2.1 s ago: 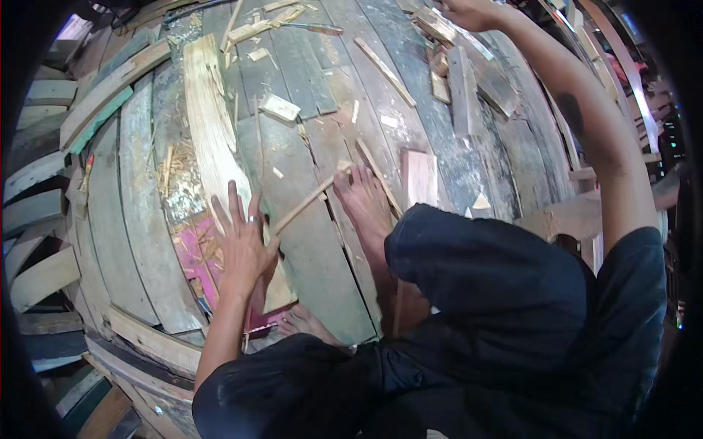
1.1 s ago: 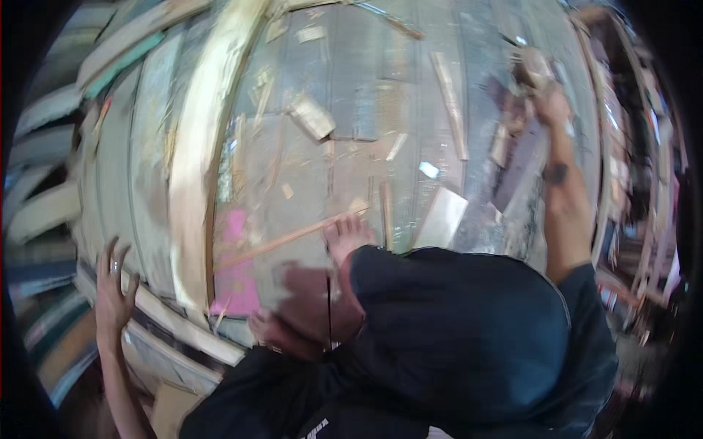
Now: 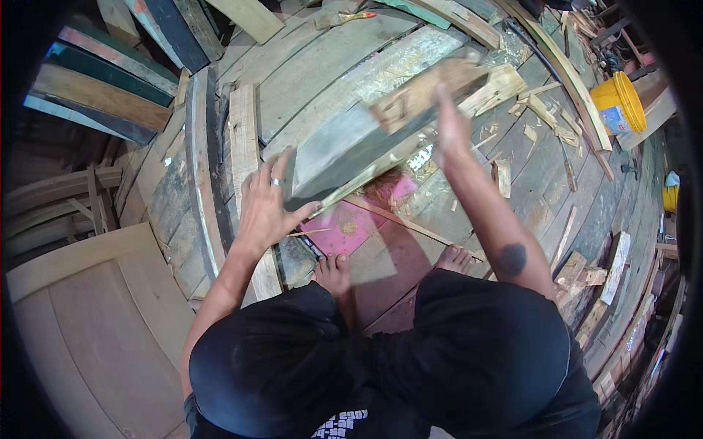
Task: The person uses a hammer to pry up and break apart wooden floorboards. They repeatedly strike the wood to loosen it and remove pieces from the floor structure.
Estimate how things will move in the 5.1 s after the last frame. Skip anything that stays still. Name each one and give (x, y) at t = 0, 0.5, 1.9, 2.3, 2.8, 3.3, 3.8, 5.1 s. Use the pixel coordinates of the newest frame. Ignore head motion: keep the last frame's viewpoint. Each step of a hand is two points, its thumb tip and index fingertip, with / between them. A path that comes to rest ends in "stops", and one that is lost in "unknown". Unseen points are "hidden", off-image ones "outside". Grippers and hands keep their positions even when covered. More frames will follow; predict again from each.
notched grey wooden beam with nails: (379, 130) (338, 154) (335, 131) (335, 131) (335, 131) (340, 127) (328, 139) (325, 143)
claw hammer: (537, 49) (537, 49) (537, 49) (532, 45) (531, 40) (511, 50) (469, 84) (514, 20)
left hand: (313, 204)/(288, 144) (284, 204)/(265, 157) (212, 200)/(203, 183) (177, 286)/(169, 280) (191, 238)/(178, 215) (283, 200)/(261, 153) (303, 214)/(275, 170) (300, 213)/(289, 214)
right hand: (440, 87)/(437, 102) (476, 131)/(470, 129) (562, 92)/(563, 86) (550, 75)/(554, 70) (547, 68)/(552, 70) (537, 110)/(533, 122) (500, 139)/(498, 153) (515, 80)/(510, 60)

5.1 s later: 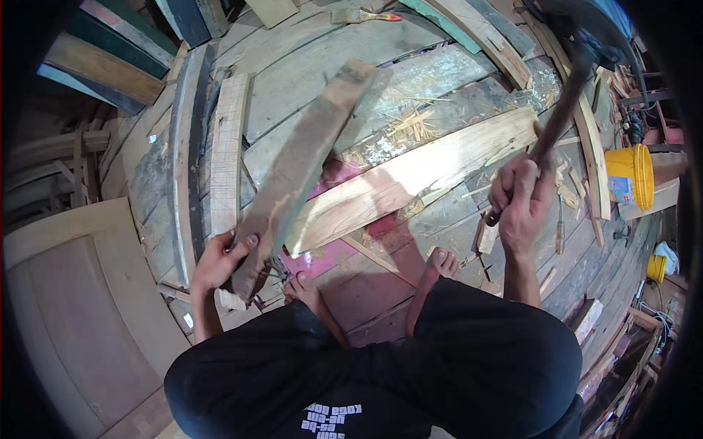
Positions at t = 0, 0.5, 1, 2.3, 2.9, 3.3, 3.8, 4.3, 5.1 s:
notched grey wooden beam with nails: (297, 170) (281, 169) (270, 164) (346, 202) (357, 204) (360, 194) (312, 181) (299, 153) (323, 178)
claw hammer: (558, 115) (433, 128) (459, 141) (461, 167) (470, 182) (456, 180) (495, 151) (462, 151) (429, 136)
left hand: (259, 241)/(253, 231) (247, 214)/(236, 198) (227, 199)/(228, 200) (320, 259)/(292, 205) (328, 262)/(297, 209) (349, 244)/(344, 185) (289, 197)/(298, 157) (289, 189)/(256, 151) (318, 217)/(303, 175)
right hand: (526, 160)/(529, 130) (444, 185)/(443, 160) (463, 180)/(458, 159) (472, 205)/(468, 190) (479, 230)/(475, 223) (462, 225)/(455, 214) (488, 196)/(478, 181) (465, 200)/(462, 181) (463, 176)/(460, 141)

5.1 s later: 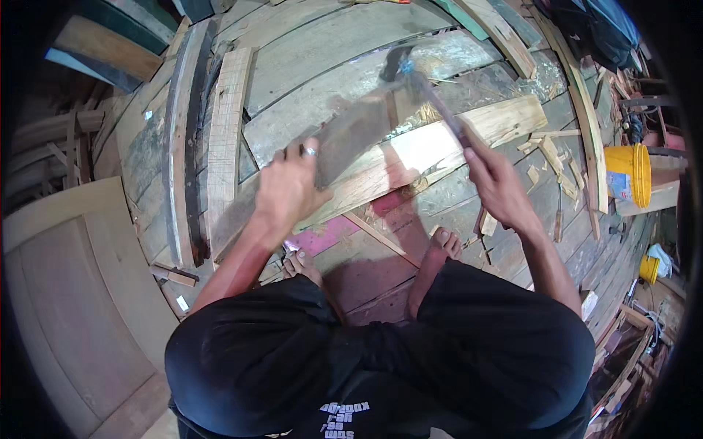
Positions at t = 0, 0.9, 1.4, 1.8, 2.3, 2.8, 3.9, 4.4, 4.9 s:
notched grey wooden beam with nails: (327, 151) (316, 128) (310, 128) (286, 126) (292, 127) (304, 117) (332, 166) (345, 164) (346, 172)
claw hammer: (442, 110) (464, 69) (505, 117) (523, 138) (503, 138) (496, 129) (466, 152) (464, 157) (599, 132)
left hand: (321, 191)/(307, 147) (300, 173)/(280, 135) (296, 157)/(273, 118) (262, 126)/(253, 109) (275, 146)/(254, 116) (291, 164)/(253, 129) (349, 187)/(317, 147) (379, 178)/(353, 126) (379, 183)/(362, 131)
right hand: (473, 153)/(470, 119) (479, 123)/(476, 81) (511, 140)/(509, 100) (525, 135)/(522, 94) (510, 151)/(509, 109) (502, 160)/(500, 124) (482, 204)/(481, 167) (475, 214)/(478, 178) (574, 198)/(595, 149)

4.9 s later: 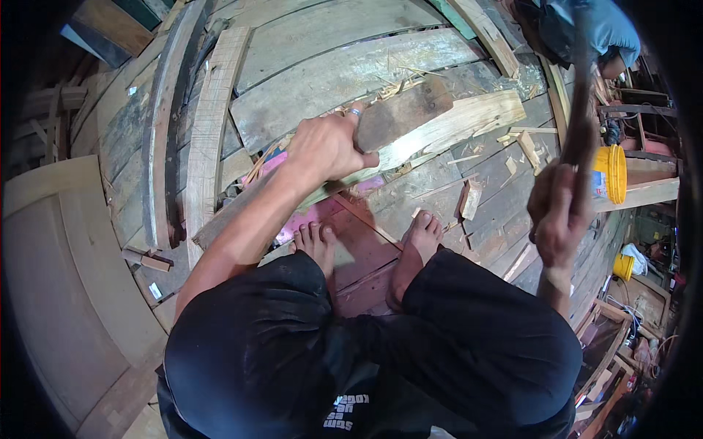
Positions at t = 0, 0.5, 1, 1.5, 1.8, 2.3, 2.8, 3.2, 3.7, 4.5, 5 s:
notched grey wooden beam with nails: (335, 148) (339, 154) (341, 153) (345, 158) (347, 156) (350, 159) (348, 162) (356, 169) (354, 173) (348, 174) (347, 178)
claw hammer: (580, 115) (521, 124) (465, 155) (564, 143) (525, 137) (484, 157) (477, 151) (631, 141) (620, 131) (515, 122) (607, 124)
left hand: (368, 159)/(352, 110) (375, 165)/(356, 116) (378, 161)/(362, 115) (382, 168)/(366, 116) (386, 172)/(368, 118) (379, 175)/(366, 127) (379, 180)/(369, 134) (379, 180)/(368, 140) (380, 184)/(372, 140) stops
right hand: (558, 172)/(576, 131) (530, 191)/(535, 153) (482, 193)/(485, 162) (537, 184)/(553, 151) (530, 186)/(527, 158) (510, 196)/(501, 175) (519, 184)/(510, 158) (621, 155)/(598, 156) (605, 154)/(587, 168) (545, 168)/(536, 138) (593, 142)/(577, 113)

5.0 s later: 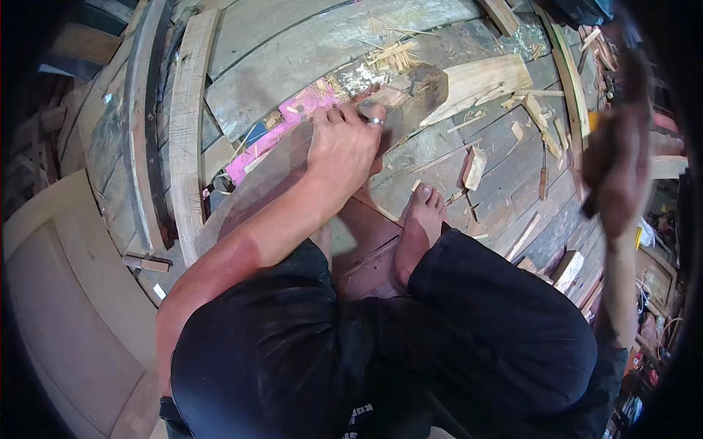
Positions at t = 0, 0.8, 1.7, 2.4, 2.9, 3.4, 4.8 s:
notched grey wooden beam with nails: (335, 156) (322, 153) (329, 91) (280, 98) (278, 89) (244, 62) (297, 87)
claw hammer: (631, 99) (530, 103) (536, 124) (492, 167) (493, 177) (489, 173) (497, 176)
left hand: (372, 160)/(363, 115) (365, 154)/(360, 108) (333, 116)/(319, 68) (282, 136)/(270, 71) (275, 147)/(284, 95) (237, 95)/(210, 48) (258, 87)/(281, 39)
right hand: (617, 118)/(594, 80) (570, 157)/(555, 135) (534, 162)/(520, 147) (495, 182)/(486, 181) (494, 186)/(487, 189) (487, 193)/(482, 189) (501, 194)/(493, 191)

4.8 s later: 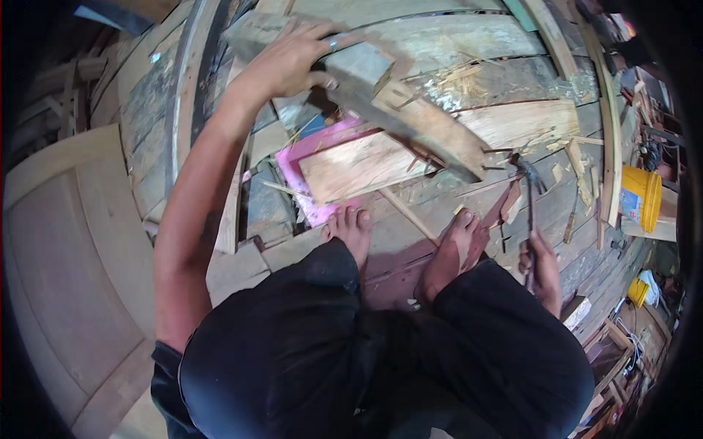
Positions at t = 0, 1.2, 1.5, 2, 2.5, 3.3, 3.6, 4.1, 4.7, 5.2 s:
notched grey wooden beam with nails: (368, 90) (368, 96) (365, 93) (365, 93) (369, 96) (357, 93) (344, 94) stops
claw hammer: (533, 214) (616, 177) (478, 115) (479, 149) (500, 177) (525, 184) (580, 189) (580, 207) (579, 234) (599, 239)
bent rusty nail: hidden hidden hidden hidden hidden hidden (501, 129) (477, 112) (466, 167) (436, 107)
left hand: (327, 80)/(361, 38) (372, 63)/(341, 40) (372, 57)/(340, 44) (368, 55)/(342, 41) (366, 52)/(339, 42) (351, 56)/(327, 49) (323, 49)/(307, 45) (458, 122)/(471, 100) (463, 155)/(447, 154) (431, 106)/(434, 95)

